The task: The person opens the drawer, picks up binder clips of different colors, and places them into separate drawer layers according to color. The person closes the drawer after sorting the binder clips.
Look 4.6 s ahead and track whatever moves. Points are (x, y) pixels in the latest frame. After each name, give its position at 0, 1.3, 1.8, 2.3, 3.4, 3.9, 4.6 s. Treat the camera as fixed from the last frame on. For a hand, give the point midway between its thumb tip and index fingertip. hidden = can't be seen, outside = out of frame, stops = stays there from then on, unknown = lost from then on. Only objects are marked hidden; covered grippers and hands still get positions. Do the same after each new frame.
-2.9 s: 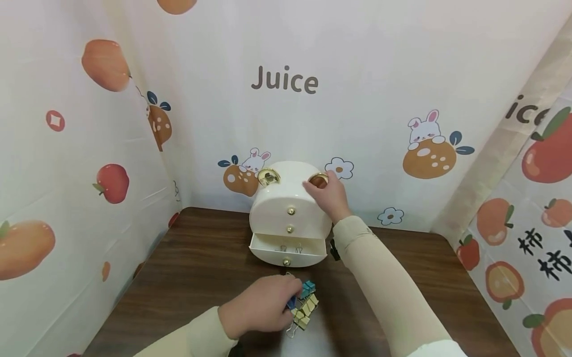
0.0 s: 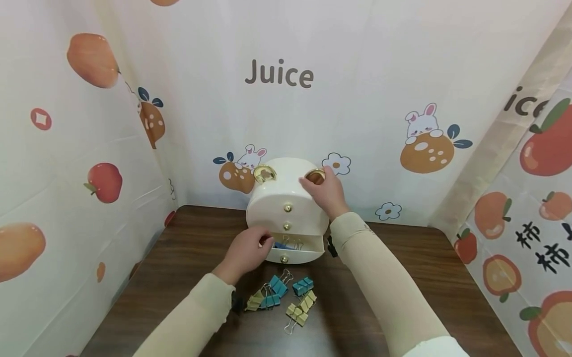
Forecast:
white rounded bottom drawer: (287, 253) (287, 253) (286, 252) (285, 250) (286, 242) (287, 240) (290, 238)
left hand: (272, 244) (281, 260) (290, 262) (290, 260) (289, 251) stops

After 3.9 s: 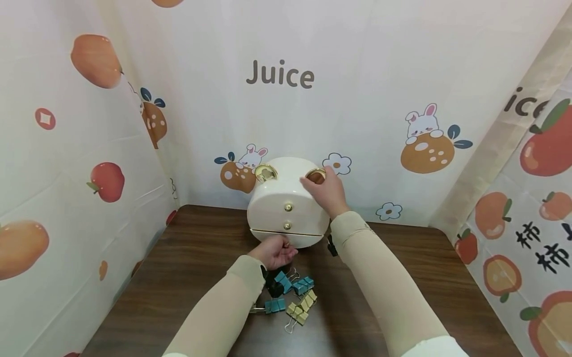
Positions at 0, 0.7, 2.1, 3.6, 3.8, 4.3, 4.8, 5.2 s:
white rectangular middle drawer: (287, 224) (287, 224) (287, 224) (287, 226) (287, 227) (286, 234) (285, 238) (285, 239)
left hand: (290, 246) (290, 247) (288, 237) (292, 231) (292, 234) (291, 246) (290, 252) (289, 254)

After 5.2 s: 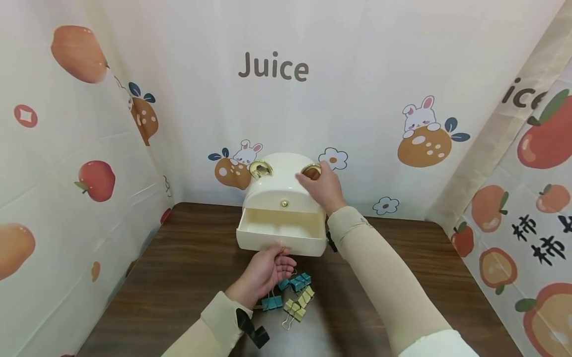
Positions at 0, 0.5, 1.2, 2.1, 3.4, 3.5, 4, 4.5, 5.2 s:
yellow binder clip: (249, 307) (249, 307) (249, 307) (246, 304) (257, 300) (260, 298) (273, 273) (266, 239) (260, 221)
left hand: (286, 251) (277, 265) (249, 285) (252, 308) (258, 307) (261, 305) (274, 279) (267, 244) (261, 224)

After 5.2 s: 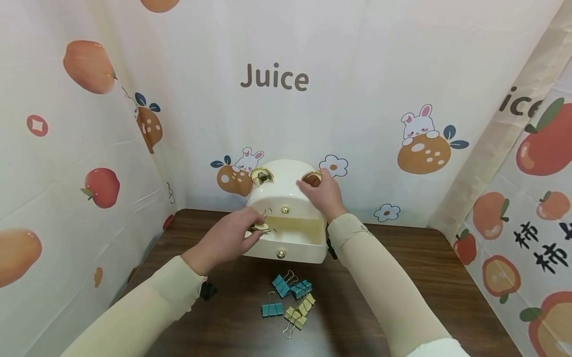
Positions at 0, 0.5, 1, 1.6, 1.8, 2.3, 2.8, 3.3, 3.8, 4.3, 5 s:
yellow binder clip: (261, 227) (262, 230) (268, 234) (274, 236) stops
left hand: (262, 231) (264, 233) (266, 234) (268, 235) (270, 234) (263, 247) (278, 284) (295, 302) (301, 313) (302, 326) (306, 317)

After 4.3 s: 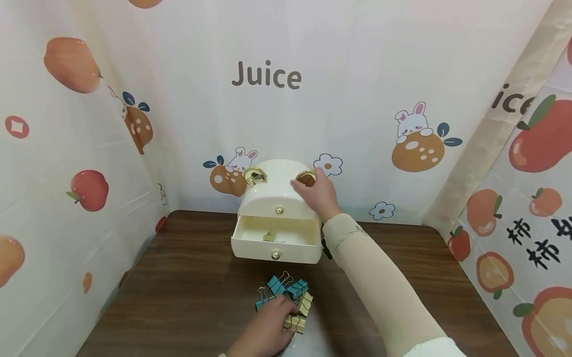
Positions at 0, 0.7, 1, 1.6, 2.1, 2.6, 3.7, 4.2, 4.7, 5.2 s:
yellow binder clip: (295, 323) (296, 312) (296, 308) (291, 317) (281, 289) (267, 248) (285, 225) (284, 233) (292, 238) (294, 239)
left hand: (298, 327) (301, 318) (300, 311) (296, 320) (282, 293) (272, 249) (288, 228) (285, 233) (287, 233) (294, 237)

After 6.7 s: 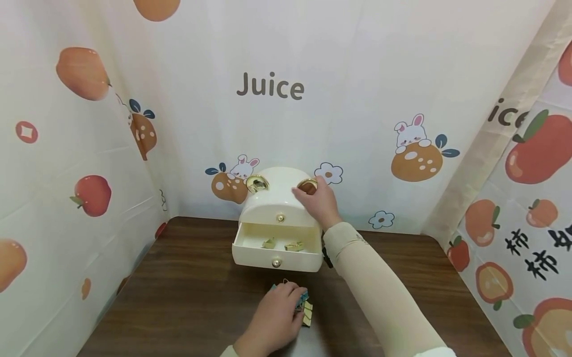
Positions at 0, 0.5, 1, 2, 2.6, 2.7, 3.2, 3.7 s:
yellow binder clip: (307, 314) (307, 314) (310, 309) (317, 325) (316, 323) (317, 324) (317, 325) (311, 328)
left hand: (306, 305) (309, 318) (304, 308) (317, 329) (319, 327) (320, 329) (321, 328) (316, 331)

